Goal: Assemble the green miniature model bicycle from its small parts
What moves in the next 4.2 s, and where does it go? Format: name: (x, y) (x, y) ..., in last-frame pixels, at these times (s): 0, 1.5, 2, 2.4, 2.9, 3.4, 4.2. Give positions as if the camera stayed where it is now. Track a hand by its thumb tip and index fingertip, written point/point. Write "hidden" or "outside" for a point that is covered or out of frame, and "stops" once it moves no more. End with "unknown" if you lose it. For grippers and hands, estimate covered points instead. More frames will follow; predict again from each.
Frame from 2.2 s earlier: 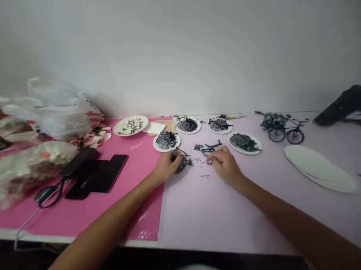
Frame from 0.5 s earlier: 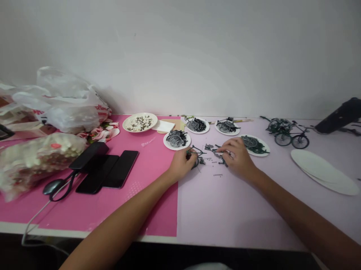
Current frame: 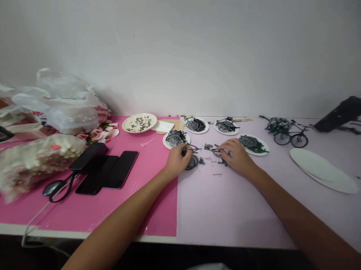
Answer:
green miniature bicycle frame: (190, 149) (180, 145) (177, 144) (178, 145) (178, 145) (183, 147) (184, 147)
left hand: (191, 149)/(189, 155) (185, 142)/(186, 148) (182, 141)/(183, 143) (183, 144)/(183, 143) (184, 145)/(184, 143) (186, 148)/(186, 145) (188, 149)/(186, 146)
right hand: (221, 151)/(215, 151) (221, 153)/(216, 153) (223, 150)/(219, 150) (223, 150)/(219, 150) (225, 150)/(220, 150) (224, 151)/(221, 153) (227, 148)/(225, 153)

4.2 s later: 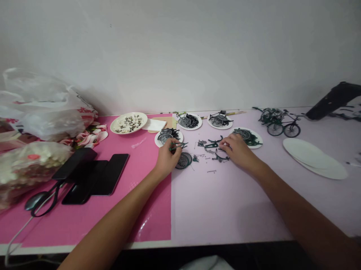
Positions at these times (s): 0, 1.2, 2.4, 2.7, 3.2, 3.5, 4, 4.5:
green miniature bicycle frame: (176, 146) (177, 147) (178, 149) (179, 150) (185, 152) (185, 152) (190, 155) (189, 156)
left hand: (180, 148)/(179, 145) (180, 149)/(180, 146) (182, 150)/(181, 148) (182, 150)/(182, 148) (188, 153)/(187, 151) (188, 153)/(188, 150) (194, 156)/(192, 153) (195, 156)/(187, 144)
right hand: (220, 144)/(220, 148) (216, 155)/(220, 156) (201, 160)/(197, 160) (205, 155)/(199, 151) (209, 154)/(201, 154) (205, 155)/(200, 157) (202, 157)/(201, 155) (202, 159)/(201, 158)

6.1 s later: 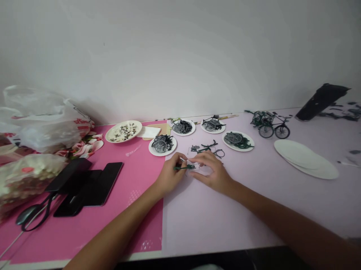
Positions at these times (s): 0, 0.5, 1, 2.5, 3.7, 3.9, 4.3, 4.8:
green miniature bicycle frame: (184, 167) (190, 163) (189, 164) (190, 164) (191, 161) (191, 161) (190, 162) (177, 153)
left hand: (187, 163)/(186, 162) (194, 173)/(193, 169) (194, 172)/(193, 174) (194, 172)/(193, 173) (192, 171)/(190, 173) (192, 170)/(190, 171) (192, 166)/(194, 166) (184, 156)/(183, 158)
right hand: (190, 173)/(188, 162) (194, 165)/(194, 165) (193, 166)/(192, 166) (194, 166)/(196, 171) (195, 164)/(198, 169) (195, 164)/(198, 168) (195, 166)/(193, 164) (213, 142)/(211, 142)

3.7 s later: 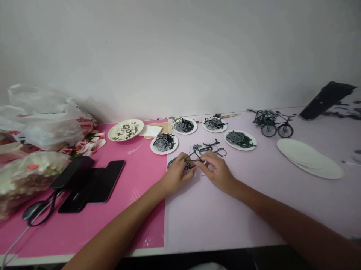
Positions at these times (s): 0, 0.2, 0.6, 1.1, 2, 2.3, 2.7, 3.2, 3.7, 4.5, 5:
green miniature bicycle frame: (192, 159) (192, 159) (192, 160) (179, 152) (176, 147) (175, 147) (176, 148) (183, 161) stops
left hand: (194, 169)/(192, 171) (194, 169)/(192, 170) (194, 165)/(195, 165) (185, 154)/(185, 157) (185, 152)/(182, 155) (180, 150)/(179, 157) (176, 151)/(174, 162) (178, 156)/(176, 163) (196, 170)/(196, 165) (199, 172)/(198, 170) (193, 164)/(190, 162)
right hand: (197, 162)/(200, 167) (197, 162)/(200, 167) (196, 164)/(195, 163) (215, 140)/(213, 141) (204, 158)/(203, 158) (205, 157)/(203, 156) (207, 150)/(204, 146) (204, 152)/(205, 142) (199, 160)/(200, 151) (197, 171)/(191, 162) (199, 166)/(195, 153)

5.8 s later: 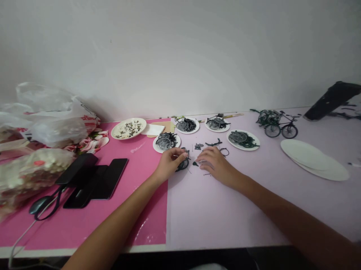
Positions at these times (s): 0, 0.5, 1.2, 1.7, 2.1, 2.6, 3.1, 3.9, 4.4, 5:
tiny dark crank piece: (188, 154) (185, 152) (184, 152) (185, 154) (186, 154) (186, 154) (187, 155) (197, 161) (197, 164) (195, 164)
left hand: (190, 153)/(185, 157) (187, 151)/(183, 152) (188, 151)/(183, 153) (189, 153)/(184, 156) (189, 153)/(184, 156) (190, 154)/(185, 157) (189, 154)/(185, 157) (197, 164)/(197, 165) (197, 167)/(198, 169) (200, 163)/(196, 165)
right hand: (200, 165)/(194, 163) (207, 156)/(201, 152) (224, 150)/(218, 140) (219, 151)/(216, 143) (218, 151)/(219, 144) (214, 146)/(215, 149) (215, 143)/(213, 144) (200, 160)/(199, 161) (200, 161)/(199, 162) (195, 171)/(193, 156)

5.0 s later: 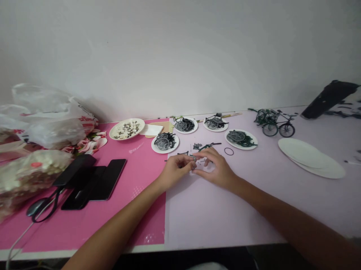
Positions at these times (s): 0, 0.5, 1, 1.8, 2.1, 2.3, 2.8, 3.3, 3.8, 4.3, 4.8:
tiny dark crank piece: (193, 164) (194, 162) (194, 162) (196, 161) (195, 162) (196, 162) (195, 162) (192, 156) (188, 154) (183, 150) (174, 143)
left hand: (198, 163)/(195, 165) (196, 161)/(196, 166) (196, 161)/(195, 165) (198, 164)/(198, 163) (197, 165)/(197, 162) (197, 166)/(197, 163) (198, 163)/(198, 162) (193, 157)/(192, 156) (190, 156)/(184, 155) (185, 150)/(180, 150) (178, 143)/(174, 144)
right hand: (194, 171)/(192, 156) (194, 170)/(192, 156) (194, 171)/(192, 156) (194, 170)/(194, 156) (194, 169)/(193, 156) (194, 170)/(193, 156) (194, 170)/(192, 156) (205, 156)/(200, 155) (203, 165)/(192, 161) (198, 165)/(193, 165) (198, 163)/(198, 167)

